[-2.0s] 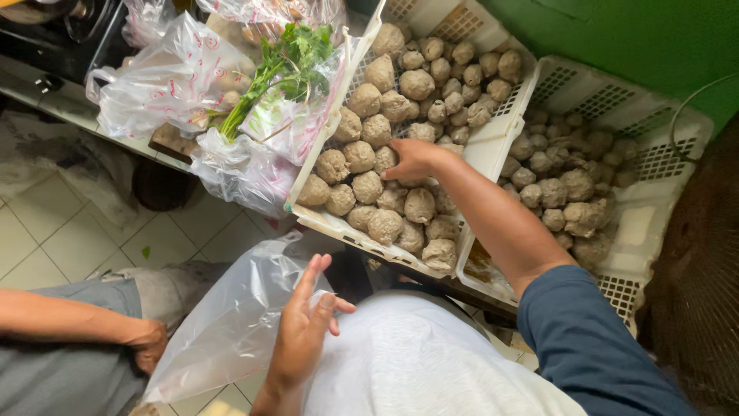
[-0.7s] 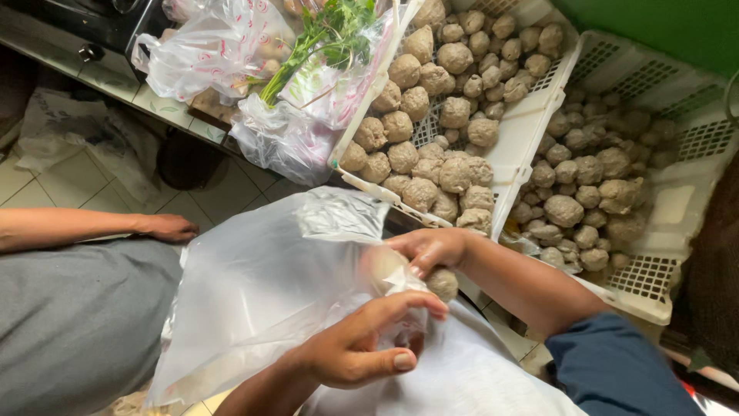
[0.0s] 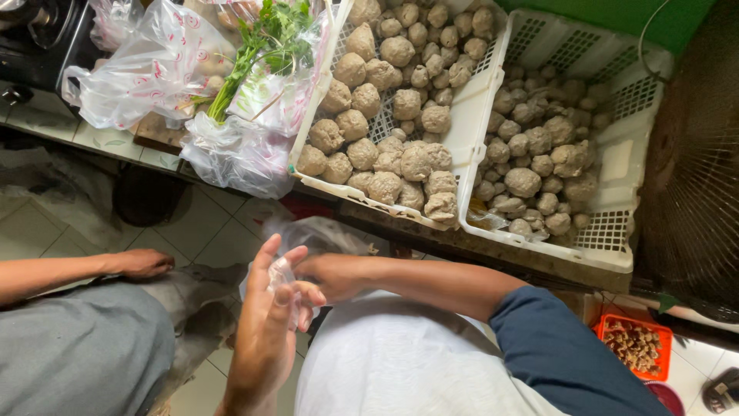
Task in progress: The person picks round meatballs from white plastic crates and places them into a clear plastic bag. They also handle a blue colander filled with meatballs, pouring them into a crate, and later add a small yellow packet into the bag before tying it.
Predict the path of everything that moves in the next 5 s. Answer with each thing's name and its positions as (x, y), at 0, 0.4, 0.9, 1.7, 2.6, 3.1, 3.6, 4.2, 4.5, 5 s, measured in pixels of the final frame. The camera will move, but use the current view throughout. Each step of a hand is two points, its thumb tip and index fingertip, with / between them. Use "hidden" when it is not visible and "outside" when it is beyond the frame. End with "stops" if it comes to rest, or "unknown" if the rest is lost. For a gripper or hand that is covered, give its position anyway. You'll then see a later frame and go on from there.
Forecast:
clear plastic bag: (303, 260) (325, 245) (318, 233) (320, 231) (323, 247) (323, 227) (332, 222) (331, 228) (305, 237) (323, 248)
handful of meatballs: (421, 112) (412, 99) (409, 88) (425, 106) hidden hidden hidden hidden hidden hidden
handful of meatballs: hidden hidden hidden hidden (359, 68) (367, 78) (378, 89) (413, 124) (353, 266) hidden
left hand: (276, 287)/(278, 239) (297, 269)/(293, 229) (313, 255)/(296, 229) (317, 266)/(289, 213) (266, 298)/(271, 235) (285, 273)/(279, 226) (296, 261)/(291, 219) (298, 284)/(290, 217) (273, 341)/(281, 240) (235, 314)/(261, 232)
right hand: (301, 293)/(292, 284) (420, 117)/(419, 100) (413, 113)/(413, 84) (443, 103)/(407, 82) (352, 158)/(344, 153) (353, 104)/(363, 99) (371, 105)/(375, 73) (415, 114)/(386, 99) (342, 258)/(323, 258) (370, 222)/(358, 217)

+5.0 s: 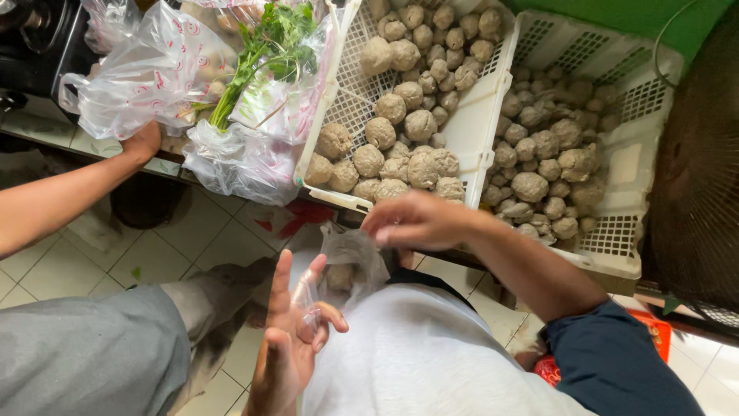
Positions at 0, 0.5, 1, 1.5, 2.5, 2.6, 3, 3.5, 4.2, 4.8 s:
clear plastic bag: (343, 268) (342, 238) (364, 242) (353, 253) (307, 270) (313, 257) (304, 266) (342, 250) (360, 250) (355, 254)
handful of meatballs: hidden hidden (393, 122) (428, 129) (329, 296) (325, 292) (311, 276) hidden hidden hidden
handful of meatballs: hidden hidden hidden hidden hidden hidden (351, 134) (351, 134) (369, 128) (383, 138)
left hand: (259, 338)/(280, 251) (279, 306)/(291, 239) (304, 297)/(312, 235) (305, 314)/(314, 235) (195, 346)/(249, 236) (216, 343)/(273, 237) (156, 360)/(233, 253) (241, 316)/(289, 241) (267, 310)/(309, 242) (277, 295)/(321, 231)
right hand: (385, 239)/(373, 233) (403, 137)/(408, 108) (394, 143)/(378, 108) (439, 137)/(405, 97) (332, 300)/(301, 279) (312, 301)/(295, 291) (323, 288)/(303, 266) (389, 141)/(387, 119) (380, 144)/(352, 123) (369, 138)/(362, 119)

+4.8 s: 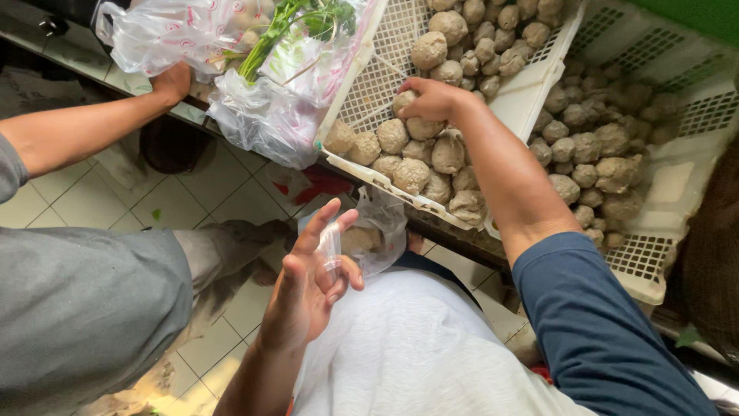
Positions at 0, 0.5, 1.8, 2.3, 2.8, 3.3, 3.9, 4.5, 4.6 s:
clear plastic bag: (361, 235) (310, 230) (351, 203) (350, 206) (308, 216) (317, 224) (349, 204) (357, 202) (358, 198)
handful of meatballs: (416, 116) (384, 245) hidden hidden hidden hidden hidden hidden hidden
handful of meatballs: (430, 50) (430, 50) (422, 69) (439, 79) (348, 228) (367, 228) hidden hidden hidden
handful of meatballs: hidden hidden hidden hidden hidden (439, 143) (439, 143) (441, 122) (433, 119)
left hand: (274, 262)/(332, 204) (229, 285)/(293, 195) (243, 239)/(306, 191) (240, 244)/(300, 168) (190, 271)/(275, 175) (171, 257)/(266, 175) (212, 262)/(292, 188) (252, 267)/(304, 199) (255, 267)/(304, 199)
right hand: (401, 114)/(397, 92) (387, 232)/(354, 224) (425, 91)/(407, 56) (443, 80)/(422, 54) (344, 199)/(324, 209) (370, 237)/(369, 211) (442, 165)/(439, 148) (432, 121)/(409, 113) (424, 123)/(404, 112)

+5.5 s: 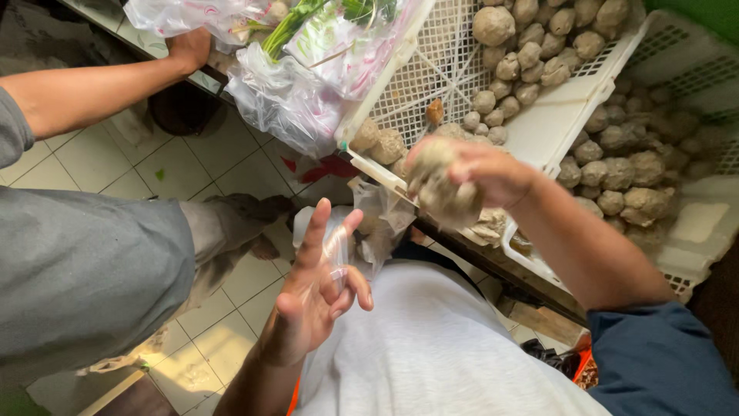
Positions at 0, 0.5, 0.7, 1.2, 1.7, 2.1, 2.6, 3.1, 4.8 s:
clear plastic bag: (364, 231) (345, 256) (341, 251) (351, 239) (342, 247) (396, 279) (472, 324) (649, 84) (670, 102)
small yellow packet: (527, 234) (527, 234) (527, 234) (527, 234) (527, 234) (527, 234) (527, 234) (527, 234) (662, 219)
handful of meatballs: (442, 183) (334, 258) hidden hidden hidden hidden hidden hidden hidden
handful of meatballs: hidden (365, 155) (365, 155) (360, 137) (372, 257) hidden hidden hidden hidden
left hand: (261, 302)/(321, 203) (200, 327)/(285, 212) (205, 323)/(288, 213) (233, 314)/(300, 219) (235, 305)/(312, 212) (234, 316)/(332, 224) (354, 208)/(447, 269) outside unknown
right hand: (453, 173)/(411, 172) (344, 270)/(325, 240) (377, 262)/(362, 248) (370, 157)/(373, 127) (389, 246)/(363, 231) (361, 279)/(367, 261) (544, 357)/(569, 363) outside (672, 225)/(678, 206)

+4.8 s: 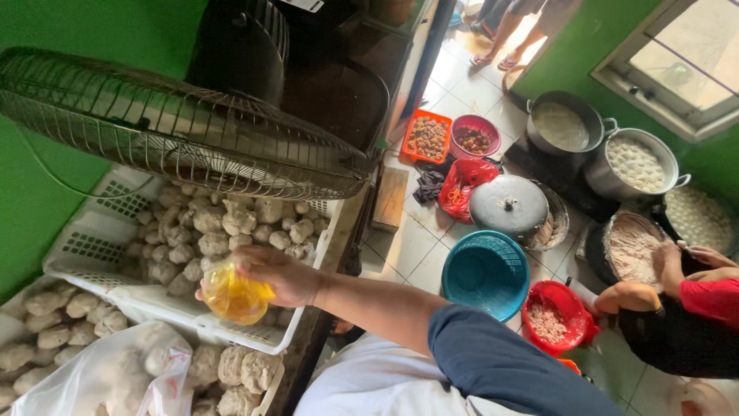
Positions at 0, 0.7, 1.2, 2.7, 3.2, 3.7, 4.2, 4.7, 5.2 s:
clear plastic bag: (104, 376) outside outside outside outside outside outside outside outside
small yellow packet: (234, 291) (183, 401) outside (137, 408) outside outside (151, 384) (257, 312) (257, 324)
right hand: (239, 282)/(222, 278) (144, 368)/(140, 387) outside outside/(107, 411) outside outside (164, 354)/(159, 360) (265, 295)/(265, 293) outside

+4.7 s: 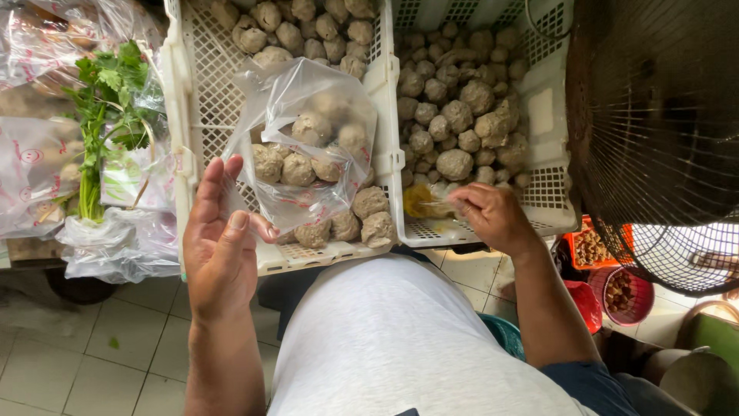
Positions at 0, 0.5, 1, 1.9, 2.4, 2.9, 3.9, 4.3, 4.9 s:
clear plastic bag: (304, 144) (284, 124) (296, 132) (302, 138) (287, 134) (267, 141) (305, 113) (255, 123) (307, 102)
left hand: (240, 216)/(220, 161) (231, 219)/(227, 153) (207, 204)/(203, 143) (236, 214)/(231, 154) (212, 188)/(219, 141) (230, 177)/(236, 139) (438, 48)/(438, 2) (154, 38)/(180, 32) outside/(117, 9)
right hand: (453, 204)/(449, 201) (283, 188)/(274, 167) (304, 172)/(295, 130) (335, 193)/(291, 162) (315, 134)/(276, 116) (324, 112)/(328, 78) (447, 12)/(429, 30) (240, 30)/(236, 54) outside

